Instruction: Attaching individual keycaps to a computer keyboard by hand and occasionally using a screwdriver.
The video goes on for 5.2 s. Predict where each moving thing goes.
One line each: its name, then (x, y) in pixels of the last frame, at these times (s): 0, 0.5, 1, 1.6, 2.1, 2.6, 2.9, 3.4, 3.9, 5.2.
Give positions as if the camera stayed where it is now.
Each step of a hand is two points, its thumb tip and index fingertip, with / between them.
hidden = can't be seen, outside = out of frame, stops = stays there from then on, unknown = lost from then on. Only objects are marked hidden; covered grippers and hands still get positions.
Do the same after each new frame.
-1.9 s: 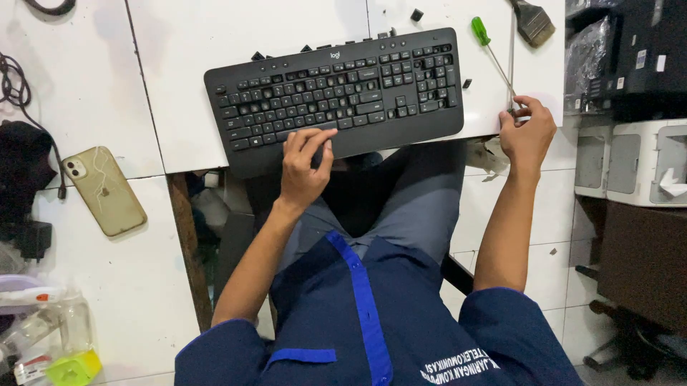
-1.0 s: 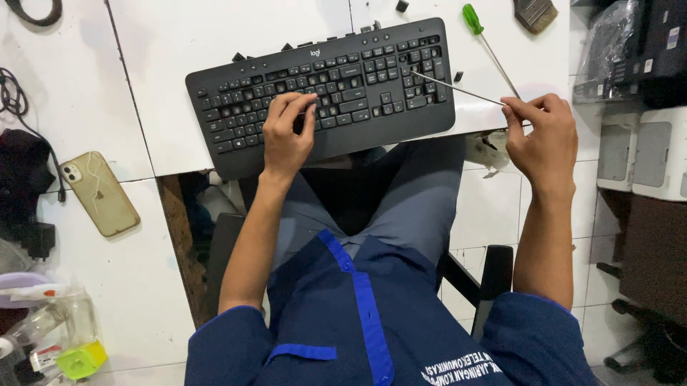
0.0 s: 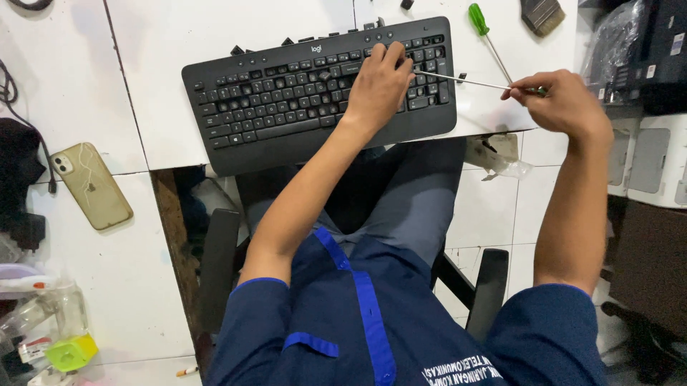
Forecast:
black keycap: (324, 75) (324, 75) (324, 75) (324, 75) (326, 79) (332, 86) (330, 85) (320, 77) (323, 89) (311, 126)
black keycap: (408, 72) (410, 73) (411, 74) (323, 158) hidden hidden hidden hidden hidden hidden
left hand: (412, 75)/(402, 71) (389, 74)/(403, 75) (411, 70)/(406, 76) (347, 147)/(346, 139) (303, 125)/(303, 114) (292, 128)/(291, 115) (291, 128)/(290, 116) (295, 128)/(289, 110) (296, 129)/(291, 112) (303, 137)/(299, 118)
right hand: (518, 94)/(506, 96) (513, 117)/(493, 108) (510, 110)/(500, 106) (475, 102)/(478, 94) (326, 91)/(322, 71) (327, 89)/(322, 88) (323, 88)/(322, 87) (315, 85)/(307, 69) (312, 96)/(319, 90) (318, 129)/(316, 114)

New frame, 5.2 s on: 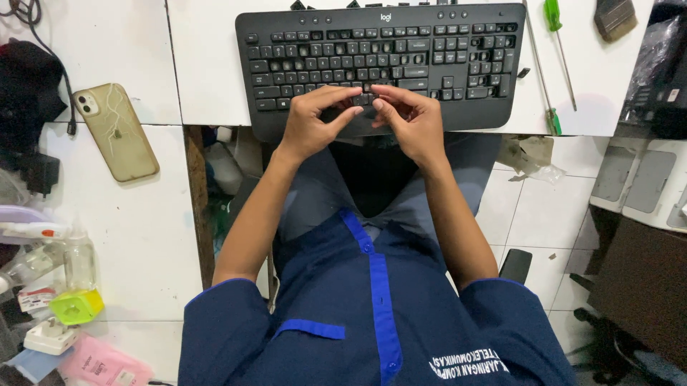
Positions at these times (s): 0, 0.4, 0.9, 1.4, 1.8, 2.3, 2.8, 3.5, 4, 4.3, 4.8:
black keycap: (365, 99) (364, 103) (364, 105) (390, 86) (385, 85) (383, 84) (386, 84) (391, 86) (390, 85) (383, 90) (381, 88)
left hand: (360, 108)/(362, 88) (363, 110)/(364, 93) (362, 113)/(365, 95) (365, 110)/(365, 88) (374, 101)/(373, 82) (372, 101)/(371, 83) (371, 99)/(367, 80) (372, 100)/(370, 81) (379, 90)/(383, 82) (379, 93)/(380, 87) (373, 104)/(380, 91)
right hand: (374, 102)/(374, 86) (370, 112)/(371, 89) (372, 114)/(369, 96) (397, 88)/(392, 77) (394, 91)/(389, 79) (394, 88)/(392, 77) (391, 80)/(393, 87) (400, 88)/(395, 79) (405, 107)/(400, 101) (389, 93)/(384, 88) (387, 95)/(386, 91)

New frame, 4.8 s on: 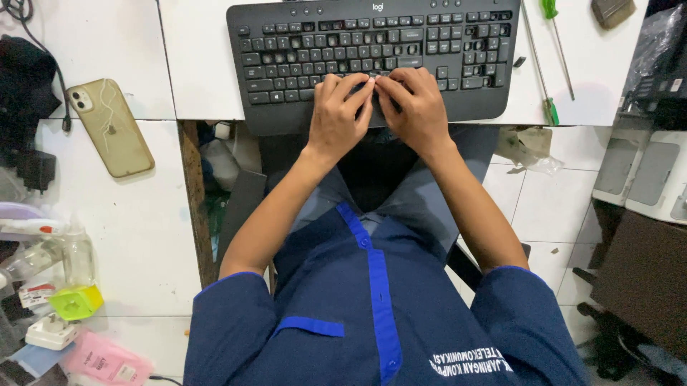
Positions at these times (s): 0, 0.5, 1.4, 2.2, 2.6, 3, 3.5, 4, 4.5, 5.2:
left hand: (367, 96)/(374, 82) (366, 99)/(370, 79) (368, 100)/(369, 80) (367, 100)/(369, 78) (368, 99)/(369, 81) (368, 99)/(370, 80) (356, 93)/(358, 73) (357, 94)/(360, 75) (364, 102)/(367, 88) (363, 101)/(366, 91)
right hand: (380, 86)/(380, 82) (374, 84)/(376, 69) (379, 81)/(377, 67) (379, 81)/(377, 67) (378, 69)/(380, 81) (389, 73)/(379, 68) (385, 76)/(378, 71) (392, 88)/(383, 89) (378, 82)/(384, 72) (376, 83)/(372, 71)

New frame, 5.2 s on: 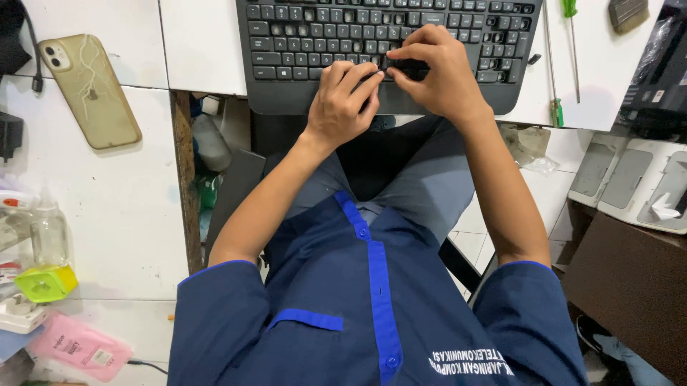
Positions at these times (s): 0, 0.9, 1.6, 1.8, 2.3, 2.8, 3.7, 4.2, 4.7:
black keycap: (386, 62) (388, 62) (390, 89) (390, 91) (417, 61) (400, 63) (378, 78) stops
left hand: (374, 85)/(379, 76) (370, 79)/(377, 68) (385, 95)/(388, 79) (387, 95)/(388, 80) (380, 87)/(382, 73) (370, 79)/(375, 64) (372, 79)/(379, 64) (379, 87)/(379, 65) (378, 86)/(378, 65)
right hand: (390, 68)/(387, 54) (388, 65)/(389, 56) (396, 89)/(387, 85) (397, 93)/(389, 85) (418, 69)/(416, 50) (399, 71)/(397, 51) (380, 87)/(383, 72) (391, 82)/(387, 67) (387, 86)/(384, 71)

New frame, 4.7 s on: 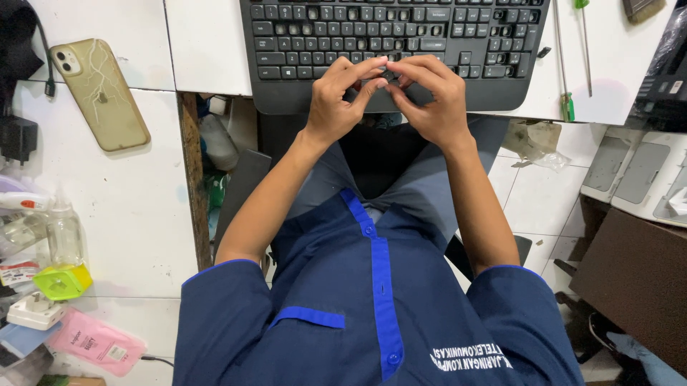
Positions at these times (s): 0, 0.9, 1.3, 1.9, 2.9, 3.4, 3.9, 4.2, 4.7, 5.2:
black keycap: (388, 74) (392, 57) (392, 56) (391, 57) (404, 57) stops
left hand: (383, 82)/(383, 60) (373, 74)/(381, 57) (371, 74)/(379, 58) (366, 72)/(373, 56) (353, 66)/(357, 52) (355, 68)/(360, 60) (360, 77)/(365, 70) (360, 80)/(363, 69) (360, 80)/(365, 68) (356, 69)/(360, 52)
right hand: (392, 82)/(389, 66) (391, 64)/(395, 48) (397, 55)/(395, 51) (397, 56)/(395, 52) (393, 75)/(404, 52) outside outside outside outside outside

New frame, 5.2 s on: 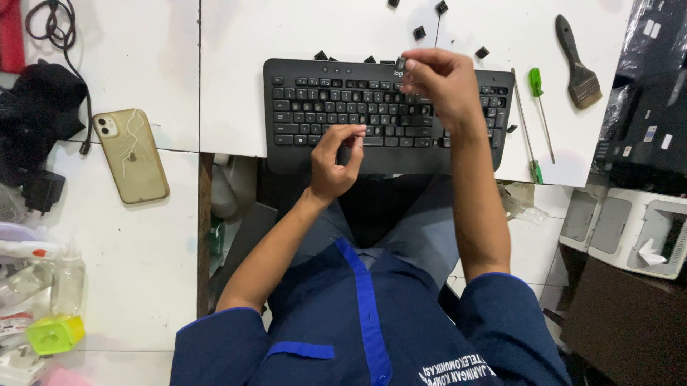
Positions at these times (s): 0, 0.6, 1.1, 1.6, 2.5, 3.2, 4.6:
black keycap: (400, 64) (370, 136) (372, 139) (377, 140) (382, 146) (483, 115) (472, 110)
left hand: (359, 141)/(363, 128) (364, 137)/(370, 126) (368, 141)/(374, 129) (371, 145)/(376, 132) (376, 150)/(379, 141) stops
right hand: (406, 68)/(402, 61) (374, 143)/(379, 134) (371, 149)/(377, 132) (376, 151)/(384, 129) (389, 150)/(384, 142) (481, 123)/(482, 108) (473, 119)/(474, 108)

